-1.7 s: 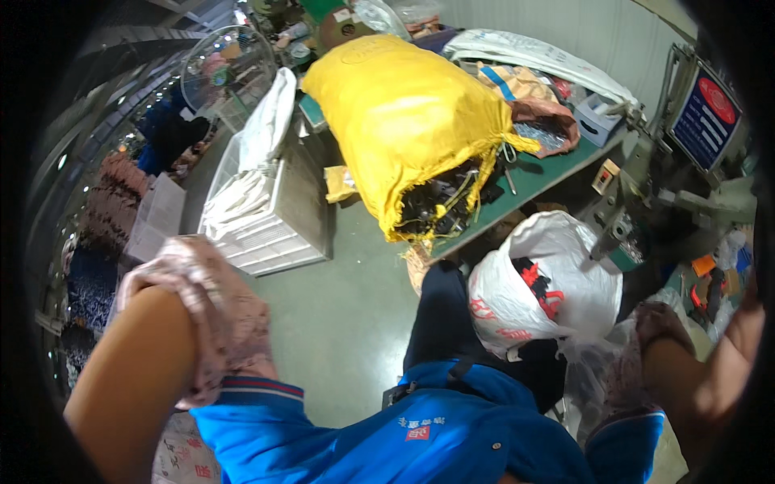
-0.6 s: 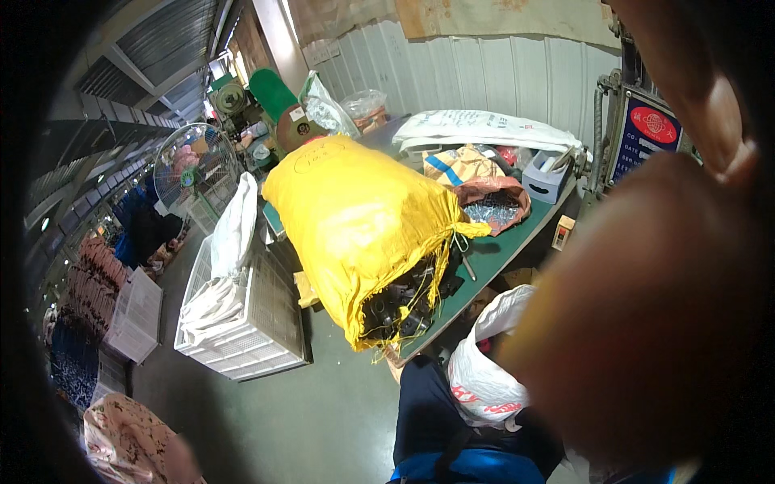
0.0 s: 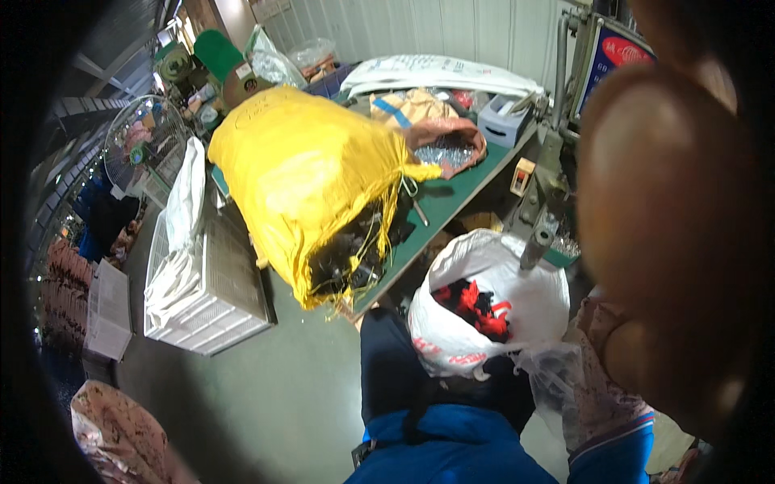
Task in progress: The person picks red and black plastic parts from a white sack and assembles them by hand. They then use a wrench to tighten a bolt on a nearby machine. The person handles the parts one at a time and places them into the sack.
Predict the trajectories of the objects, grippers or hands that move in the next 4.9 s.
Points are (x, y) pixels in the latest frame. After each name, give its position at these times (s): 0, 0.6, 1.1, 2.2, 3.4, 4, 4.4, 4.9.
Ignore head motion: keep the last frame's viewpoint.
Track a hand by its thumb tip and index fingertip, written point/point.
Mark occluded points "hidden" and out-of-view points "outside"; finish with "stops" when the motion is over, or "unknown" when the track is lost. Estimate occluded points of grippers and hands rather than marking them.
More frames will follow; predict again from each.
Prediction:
metal punch rod: (420, 212) (420, 212) (415, 214) (536, 313) (433, 308) (452, 305) (469, 313) (480, 319)
steel wrench: hidden hidden hidden (640, 266) (668, 243) (587, 301) (510, 284) (497, 297)
left hand: (187, 232)/(177, 148) (126, 340)/(102, 253) (294, 364)/(299, 349) (451, 310)/(452, 302) (408, 291)/(418, 282) (440, 286)/(451, 275) (471, 310)/(475, 296) (477, 323)/(482, 308)
right hand: (702, 139)/(641, 79) (441, 221)/(442, 217) (421, 228)/(426, 223) (531, 321)/(530, 315) (658, 251)/(656, 250) (581, 323)/(584, 316) (498, 309)/(495, 298) (493, 320)/(493, 310)

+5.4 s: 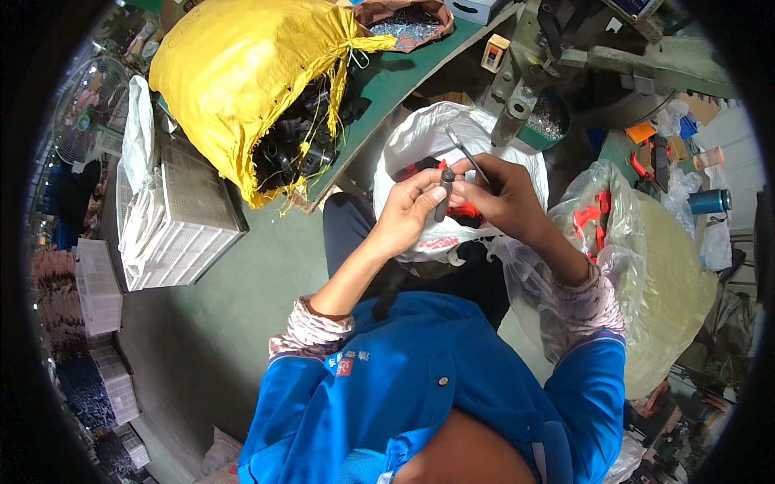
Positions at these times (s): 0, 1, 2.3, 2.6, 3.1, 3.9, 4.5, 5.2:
metal punch rod: (444, 194) (441, 202) (353, 174) (300, 214) (217, 316) (185, 280) hidden hidden
steel wrench: (469, 157) (520, 160) (439, 201) (350, 197) (178, 255) (193, 204) (202, 215) (213, 226)
left hand: (443, 189)/(456, 182) (441, 190)/(456, 182) (327, 150)/(343, 154) (278, 194)/(291, 195) (202, 316)/(206, 306) (186, 277)/(186, 277) (181, 263)/(183, 264) (201, 273)/(201, 272)
right hand: (463, 185)/(458, 177) (498, 164)/(495, 161) (440, 223)/(437, 223) (369, 218)/(370, 221) (218, 260)/(221, 267) (210, 213)/(217, 212) (210, 217)/(216, 204) (228, 231)/(235, 214)

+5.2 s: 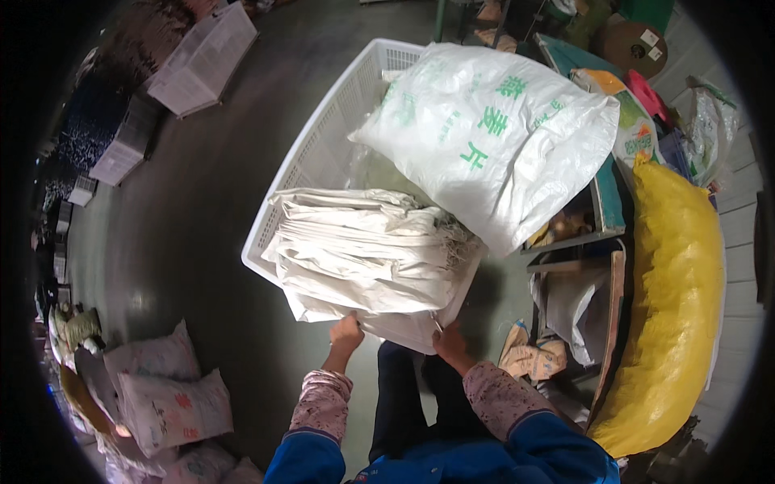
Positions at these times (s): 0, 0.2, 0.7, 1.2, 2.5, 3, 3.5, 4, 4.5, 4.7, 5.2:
metal punch rod: hidden hidden (380, 360) hidden (550, 150) (497, 81) (464, 43) (439, 69) hidden hidden hidden
steel wrench: (438, 325) (432, 324) (424, 322) (472, 311) (576, 128) (571, 30) (562, 3) (570, 12) (557, 13) (556, 11) outside
white plastic crate of sacks: (375, 200) (375, 199) (370, 198) (441, 5) stops
left hand: (357, 324)/(355, 318) (358, 323)/(357, 314) (384, 362)/(377, 349) (402, 385)/(397, 382) (559, 139)/(560, 136) (495, 69)/(494, 66) (464, 33)/(463, 35) (431, 56)/(432, 59) (426, 69)/(427, 72) (435, 52)/(435, 55) (432, 70)/(431, 74)
right hand: (435, 329)/(457, 319) (428, 328)/(450, 317) (423, 326)/(439, 318) (473, 315)/(478, 312) (565, 130)/(563, 130) (564, 23)/(563, 25) (562, 2)/(560, 5) (567, 8)/(566, 12) (554, 6)/(557, 11) (550, 5)/(554, 10) outside

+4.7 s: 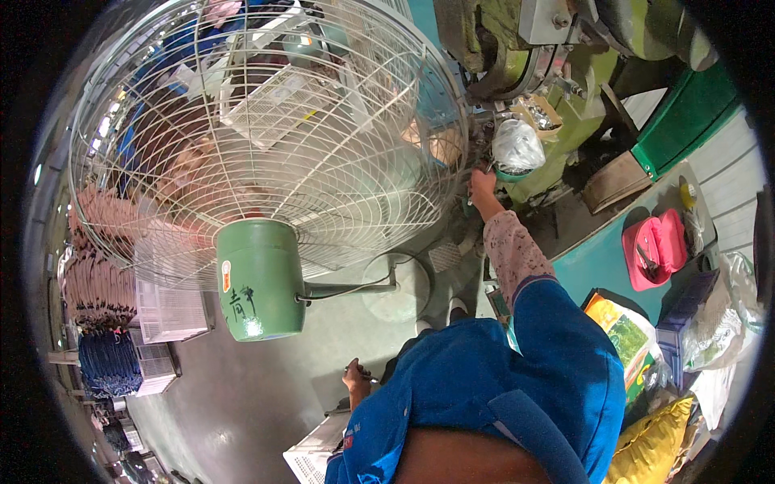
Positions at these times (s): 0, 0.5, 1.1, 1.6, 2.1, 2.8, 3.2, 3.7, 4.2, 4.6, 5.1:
metal punch rod: hidden hidden hidden hidden hidden hidden hidden (337, 298) (332, 297) (328, 298) (316, 286)
steel wrench: (488, 172) (485, 169) (482, 142) hidden hidden hidden (489, 222) (527, 257) stops
green pedestal fan: (260, 238) (259, 238) (258, 239) (268, 223) (260, 261) (266, 262) (275, 239) (272, 229) (261, 226) (255, 228) (244, 217)
left hand: (356, 360)/(357, 366) (362, 376)/(362, 382) (364, 364)/(368, 370) (368, 367)/(369, 370) (365, 390)/(366, 395) (351, 383)/(354, 388) (341, 329)/(341, 334) (352, 290)/(343, 291) (345, 284)/(335, 289) (342, 285)/(329, 293) (332, 275)/(320, 279)
right hand: (476, 169)/(484, 165) (481, 164)/(476, 170) (473, 135)/(472, 135) (458, 158)/(456, 156) (430, 161)/(427, 166) (457, 176)/(453, 179) (485, 218)/(484, 224) (521, 262)/(520, 263) stops

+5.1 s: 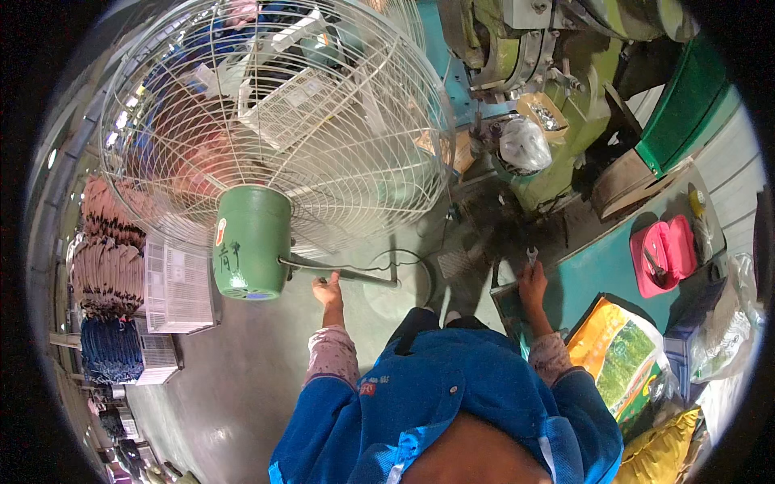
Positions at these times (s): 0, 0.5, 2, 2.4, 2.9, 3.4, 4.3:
metal punch rod: (322, 281) (319, 273) hidden hidden (477, 134) (473, 132) hidden
steel wrench: (532, 259) (532, 261) (537, 266) (539, 269) (540, 200) (554, 165) (544, 184)
green pedestal fan: (254, 208) (250, 199) (242, 186) stops
left hand: (338, 270)/(326, 274) (333, 261)/(323, 267) (320, 258)/(311, 264) (458, 173)/(452, 162) (488, 137)/(485, 127) (486, 136)/(485, 127) (511, 192)/(519, 173)
right hand: (528, 265)/(529, 268) (530, 265)/(530, 269) (532, 269)/(532, 273) (533, 271)/(534, 274) (527, 199)/(540, 204) (547, 155)/(548, 165) (538, 183)/(547, 184)

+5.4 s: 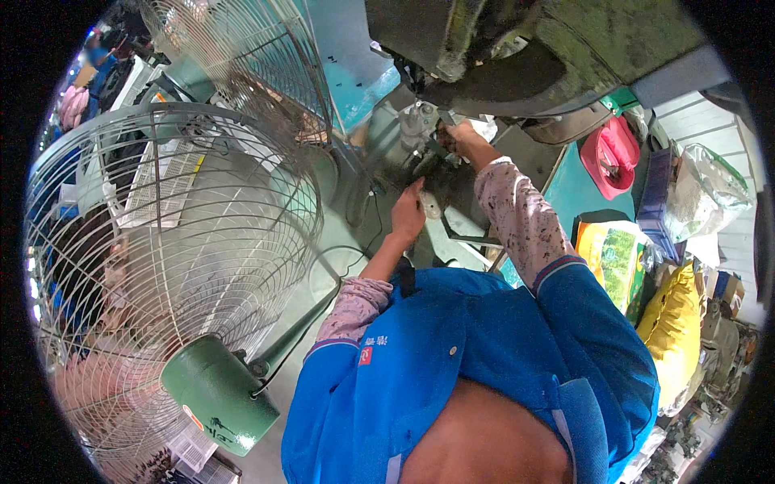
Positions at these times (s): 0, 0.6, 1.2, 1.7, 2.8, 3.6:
metal punch rod: hidden hidden (427, 185) (409, 215) hidden hidden
steel wrench: (448, 121) (453, 147) (480, 161) (450, 157) (438, 151) (436, 154)
left hand: (417, 200)/(421, 179) (419, 177)/(417, 170) (430, 182)/(429, 176) (413, 171)/(413, 170) (422, 176)/(424, 181) (412, 173)/(418, 181)
right hand: (436, 128)/(440, 130) (440, 144)/(437, 142) (458, 156)/(456, 162) (436, 154)/(435, 155) (428, 143)/(423, 149) (424, 146)/(415, 152)

